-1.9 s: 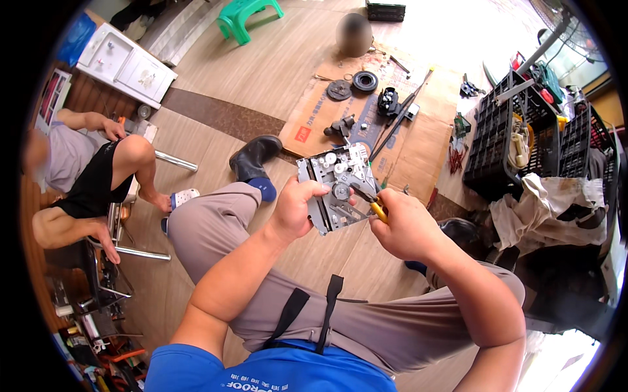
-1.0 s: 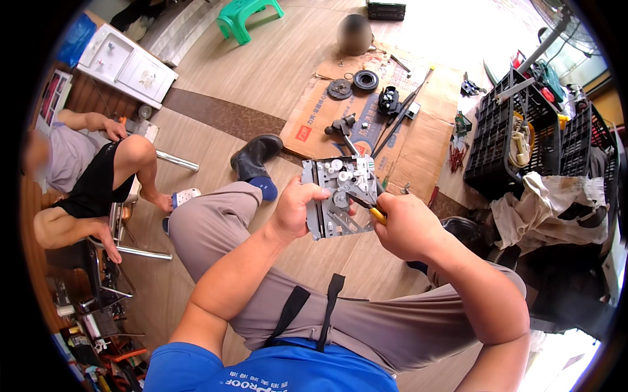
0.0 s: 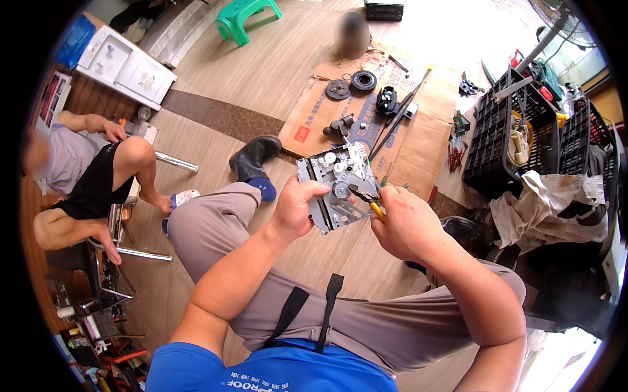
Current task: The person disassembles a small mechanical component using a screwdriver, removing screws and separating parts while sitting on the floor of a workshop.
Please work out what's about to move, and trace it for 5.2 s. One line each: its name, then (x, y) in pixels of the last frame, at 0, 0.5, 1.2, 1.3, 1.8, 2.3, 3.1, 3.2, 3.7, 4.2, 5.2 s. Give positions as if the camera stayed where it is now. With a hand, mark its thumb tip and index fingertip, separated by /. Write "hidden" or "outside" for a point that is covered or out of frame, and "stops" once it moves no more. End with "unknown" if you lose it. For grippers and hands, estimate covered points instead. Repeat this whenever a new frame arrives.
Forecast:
right hand: (379, 216)/(389, 208) (368, 220)/(379, 223) (372, 221)/(379, 214) (375, 219)/(383, 210) (375, 219)/(384, 209) (368, 222)/(378, 219) (370, 221)/(381, 213) (370, 222)/(381, 213) (370, 223)/(381, 216) (365, 226)/(377, 228) (378, 218)/(387, 207)

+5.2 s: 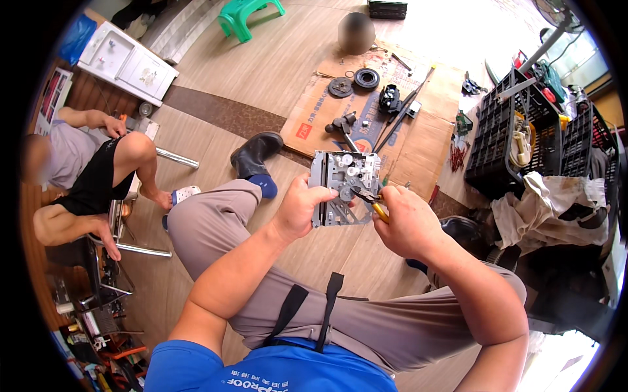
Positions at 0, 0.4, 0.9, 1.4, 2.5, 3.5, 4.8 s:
metal drive mechanism with white gears: (344, 188) (346, 188) (346, 190) (342, 192) (343, 187) (356, 209) (313, 123)
yellow-handled pliers: (375, 205) (374, 204) (374, 209) (373, 212) (378, 208) (400, 175) hidden
left hand: (332, 192)/(348, 176) (332, 194)/(348, 175) (329, 197)/(346, 176) (323, 201)/(341, 180) (329, 195)/(340, 182) (343, 211)/(356, 200) (298, 120)/(307, 118)
right hand: (380, 216)/(389, 205) (380, 216)/(389, 205) (377, 219)/(387, 210) (375, 221)/(385, 220) (386, 220)/(386, 198) (385, 190)/(390, 185) (398, 173)/(412, 168)

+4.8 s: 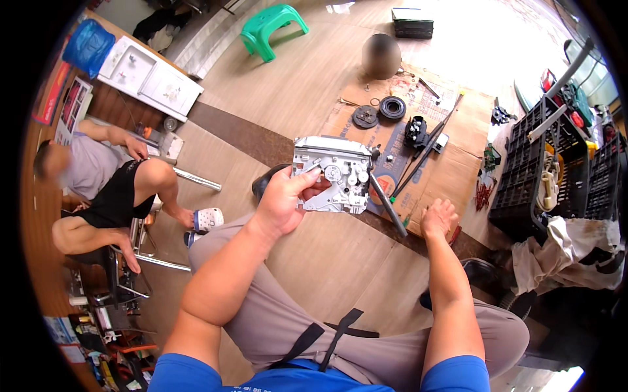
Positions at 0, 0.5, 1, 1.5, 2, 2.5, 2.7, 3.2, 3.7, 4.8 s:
metal drive mechanism with white gears: (332, 174) (335, 172) (308, 162) (312, 156) (314, 159) (318, 163) (323, 170) (336, 160) (323, 190) (347, 231)
small green-handled screwdriver: (407, 220) (397, 195) (377, 152) (353, 169) (350, 170) (352, 172) (357, 183) (337, 224) (255, 364) (350, 258)
left hand: (316, 172)/(326, 168) (315, 169)/(325, 164) (296, 158)/(305, 154) (294, 154)/(306, 146) (296, 156)/(308, 147) (303, 159)/(312, 149) (308, 165)/(317, 156) (298, 167)/(322, 139) (275, 199)/(330, 162) (343, 239)/(362, 224)
right hand: (424, 210)/(438, 205) (411, 215)/(415, 215) (380, 159)/(377, 149) (353, 181)/(346, 167) (350, 179)/(346, 166) (356, 182)/(350, 173) (358, 187)/(351, 180) (387, 194)/(376, 179) (360, 257)/(351, 232) (374, 268)/(370, 250)

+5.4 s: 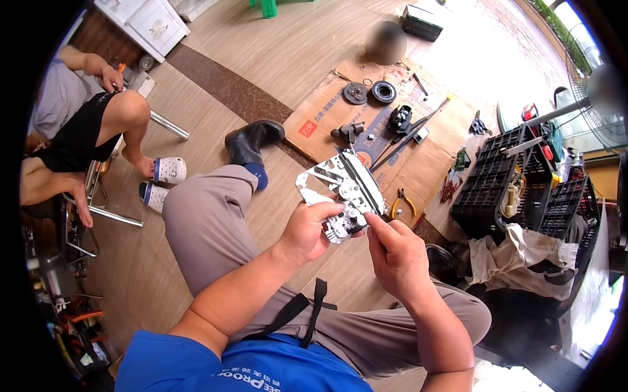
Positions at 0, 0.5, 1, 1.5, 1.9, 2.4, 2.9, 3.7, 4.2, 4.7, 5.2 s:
small green-handled screwdriver: (367, 220) (363, 215) (354, 213) (351, 211) (363, 213) (363, 212) (364, 218) (355, 215) (387, 217) (400, 218) (400, 220)
small round motor part: hidden hidden hidden hidden hidden hidden hidden hidden (336, 182) (345, 191) (347, 194)
left hand: (340, 206)/(357, 194) (343, 209)/(357, 196) (336, 206)/(350, 190) (333, 202)/(346, 188) (335, 196)/(349, 184) (327, 187)/(343, 183) (329, 194)/(342, 191) (334, 202)/(345, 195) (333, 195)/(342, 186) (336, 202)/(346, 189) (337, 204)/(347, 191)
right hand: (372, 235)/(369, 217) (367, 231)/(363, 215) (358, 226)/(356, 208) (357, 223)/(354, 208) (359, 216)/(358, 202) (360, 221)/(360, 202) (361, 224)/(360, 210) (357, 226)/(355, 215) (382, 224)/(383, 210) (396, 228)/(400, 214) unknown

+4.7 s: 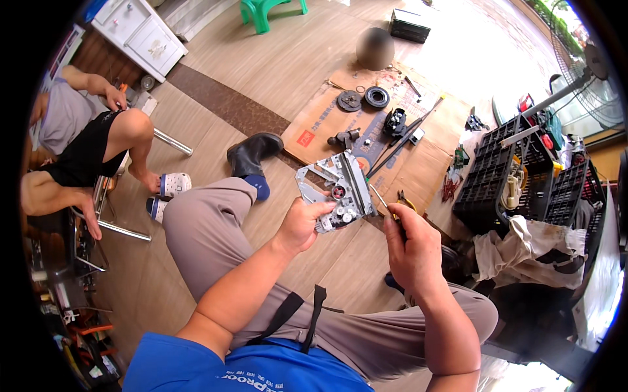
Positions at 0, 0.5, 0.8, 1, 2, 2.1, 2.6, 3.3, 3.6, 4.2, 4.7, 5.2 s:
metal drive mechanism with white gears: (336, 191) (337, 192) (336, 194) (336, 194) (335, 192) (332, 190) (318, 184) (302, 170) (303, 170) (306, 168) (309, 167) (304, 172)
small green-handled screwdriver: (391, 213) (391, 214) (391, 216) (391, 216) hidden hidden hidden hidden hidden hidden hidden (363, 217)
small round motor part: (339, 192) (341, 196) (339, 193) (340, 192) (341, 191) (338, 191) (324, 187) (309, 178) (310, 179) (312, 177) (315, 177) (345, 165)
left hand: (331, 204)/(340, 191) (331, 205)/(341, 192) (331, 203)/(343, 191) (332, 204)/(343, 191) (333, 203)/(344, 192) (329, 202)/(339, 191) (318, 197)/(322, 186) (305, 186)/(306, 175) (307, 185)/(306, 175) (304, 185)/(306, 176) (307, 185)/(310, 176) (304, 183)/(307, 172)

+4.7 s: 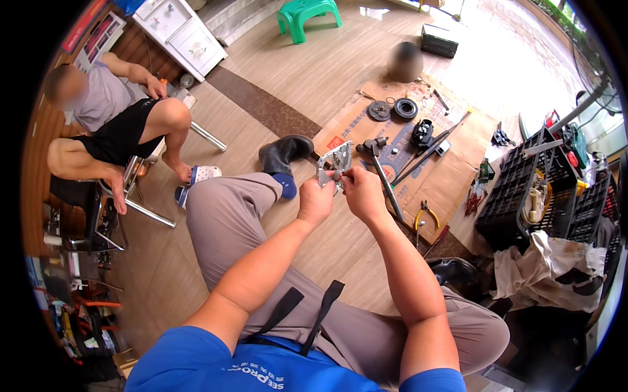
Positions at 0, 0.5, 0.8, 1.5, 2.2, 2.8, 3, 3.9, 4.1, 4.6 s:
metal drive mechanism with white gears: (335, 165) (330, 171) (335, 170) (349, 169) (431, 173) hidden hidden hidden hidden hidden
small round motor part: (339, 174) (368, 164) (379, 169) (401, 164) (443, 134) (422, 123) (402, 141) (375, 159) (370, 167) (390, 179)
left hand: (331, 181)/(335, 174) (329, 180)/(333, 171) (332, 179)/(336, 170) (341, 181)/(347, 169) (414, 150)/(424, 149) (410, 117)/(418, 119) (375, 116)/(397, 117) (373, 164)/(381, 154) (370, 174)/(375, 166) (386, 185)/(390, 177)
right hand: (344, 176)/(346, 175) (371, 165)/(368, 168) (383, 170)/(379, 170) (403, 163)/(397, 162) (447, 137)/(441, 136) (434, 130)/(424, 128) (409, 144)/(398, 139) (400, 170)/(389, 166) (398, 185)/(389, 186) (401, 189)/(398, 185)

